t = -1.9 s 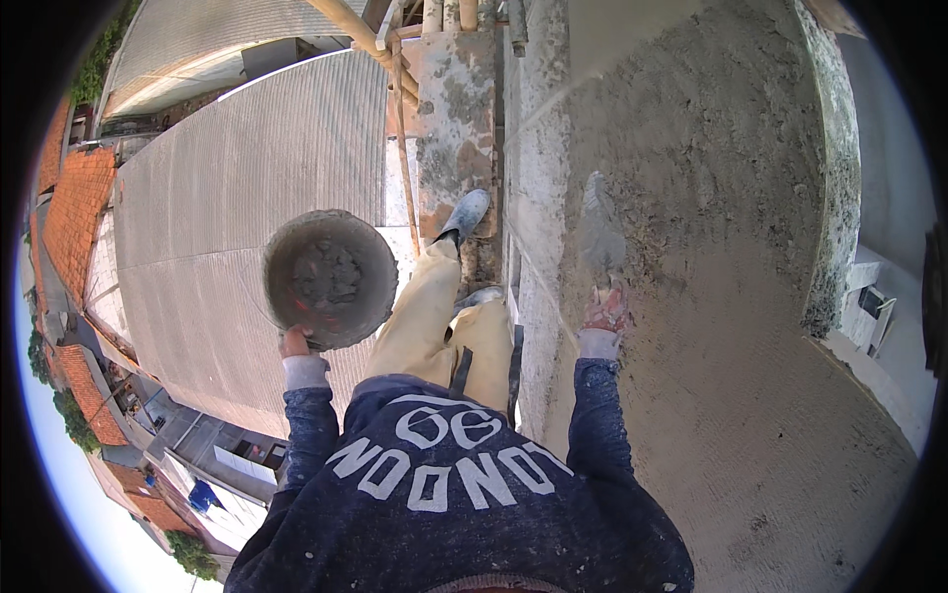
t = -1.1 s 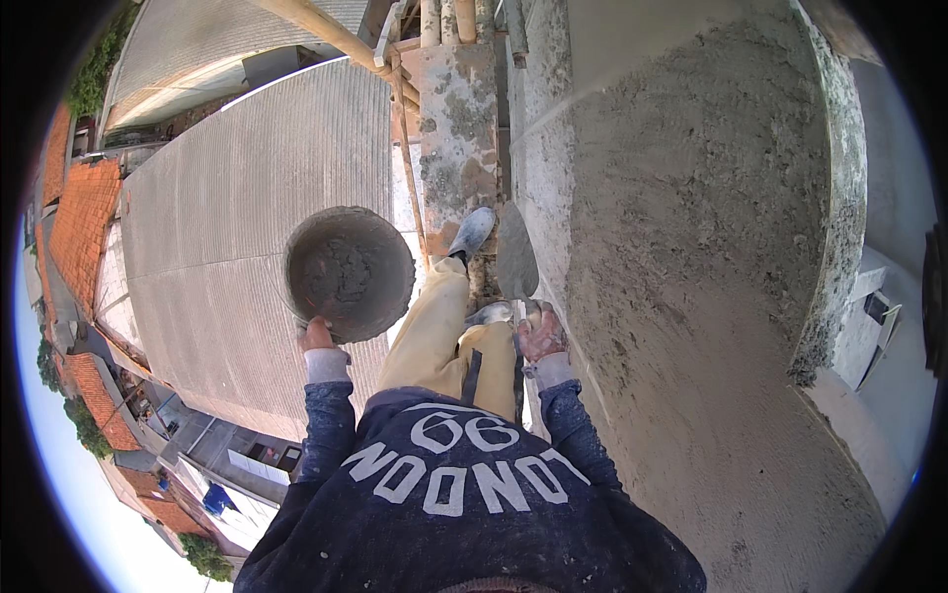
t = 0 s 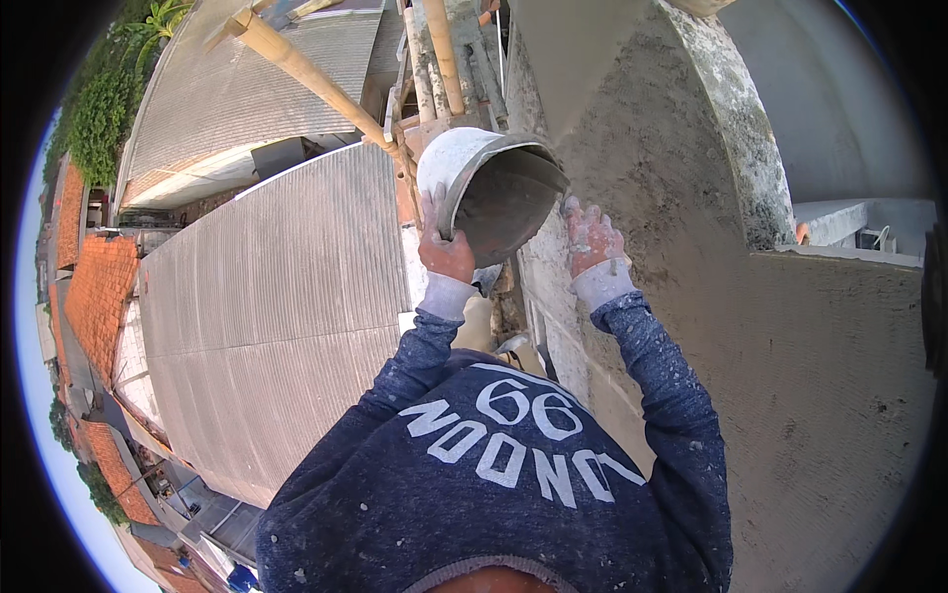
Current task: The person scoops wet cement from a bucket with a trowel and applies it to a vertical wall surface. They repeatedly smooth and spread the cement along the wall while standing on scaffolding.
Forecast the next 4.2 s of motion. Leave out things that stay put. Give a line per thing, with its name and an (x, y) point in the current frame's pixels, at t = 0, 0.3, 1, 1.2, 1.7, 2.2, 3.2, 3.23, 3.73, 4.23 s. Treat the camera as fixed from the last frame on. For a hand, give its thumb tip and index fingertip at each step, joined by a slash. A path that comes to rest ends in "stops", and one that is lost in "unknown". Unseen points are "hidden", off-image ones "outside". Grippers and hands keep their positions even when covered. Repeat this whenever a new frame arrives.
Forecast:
round cement-coated bucket with white outside: (493, 194) (511, 203) (477, 209) (446, 224) (349, 316) (382, 304) (392, 313) stops
pointed steel trowel: (530, 185) (529, 227) (502, 230) (477, 238) (601, 188) (580, 177) (555, 145) (569, 144) (574, 155) (594, 156)
left hand: (457, 235)/(441, 194) (464, 246)/(463, 196) (445, 240)/(434, 227) (419, 257)/(415, 256) (330, 345)/(325, 342) (359, 335)/(356, 331) (376, 340)/(375, 338) stops
right hand: (573, 243)/(569, 209) (572, 267)/(567, 237) (519, 288)/(532, 267) (499, 291)/(510, 274) (597, 224)/(607, 221) (583, 201)/(594, 201) (557, 179)/(559, 179) (562, 177)/(570, 174) (577, 180)/(589, 180) (591, 188)/(608, 187)

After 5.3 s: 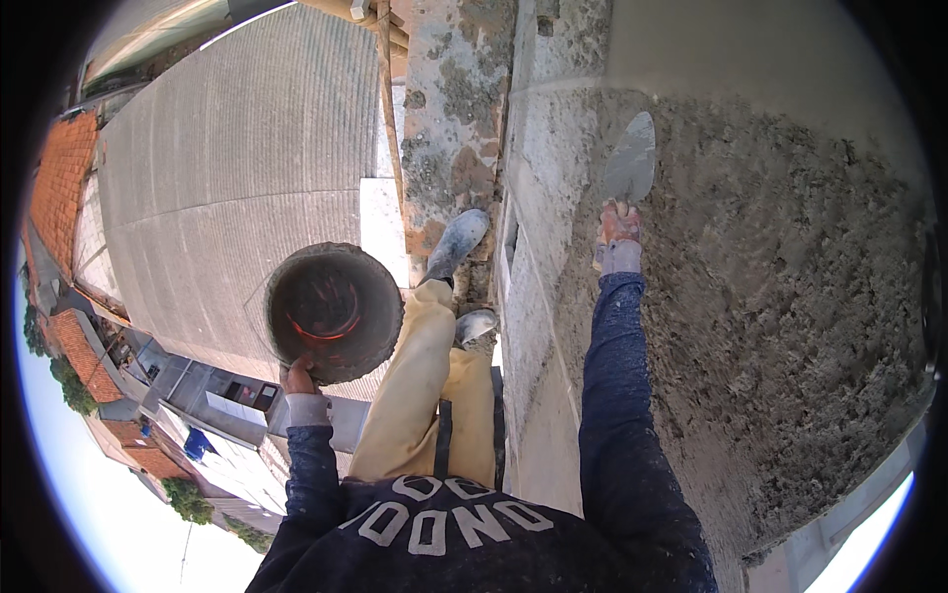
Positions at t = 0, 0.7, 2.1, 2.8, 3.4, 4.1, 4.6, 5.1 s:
round cement-coated bucket with white outside: (333, 313) (320, 311) (314, 320) (366, 294) (322, 303) (310, 289) (331, 296) (327, 285)
pointed steel trowel: (630, 163) (662, 200) (758, 284) (758, 488) (819, 418) (860, 408) outside (573, 431)
left hand: (305, 361)/(300, 350) (296, 361)/(295, 353) (287, 363)/(291, 354) (329, 337)/(337, 327) (302, 343)/(310, 335) (279, 330)/(290, 322) (299, 336)/(312, 328) (304, 325)/(307, 318)
right hand: (607, 205)/(628, 207) (620, 230)/(631, 239) (716, 347)/(731, 338) (703, 515)/(728, 508) (756, 469)/(773, 436) (796, 458)/(808, 435) outside (551, 464)/(571, 451)

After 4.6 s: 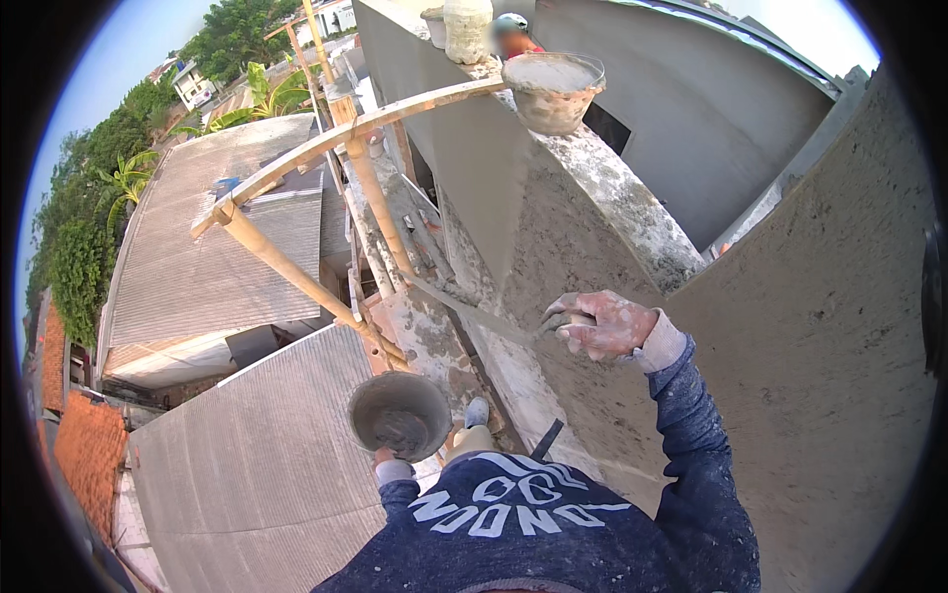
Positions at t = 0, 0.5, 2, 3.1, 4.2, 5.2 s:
round cement-coated bucket with white outside: (398, 417) (395, 423) (384, 467) (426, 343) (428, 330) (428, 330)
pointed steel trowel: (489, 319) (555, 399) (604, 409) (532, 420) (544, 362) (662, 185)
left hand: (384, 448)/(391, 448) (386, 454)/(388, 456) (385, 486)/(388, 482) (414, 351)/(411, 363) (421, 324)/(418, 324) (604, 87)/(593, 80)
right hand: (573, 333)/(563, 315) (566, 430)/(579, 424) (605, 465)/(625, 446) (537, 447)/(553, 444) (544, 407)/(564, 399) (629, 226)/(654, 224)

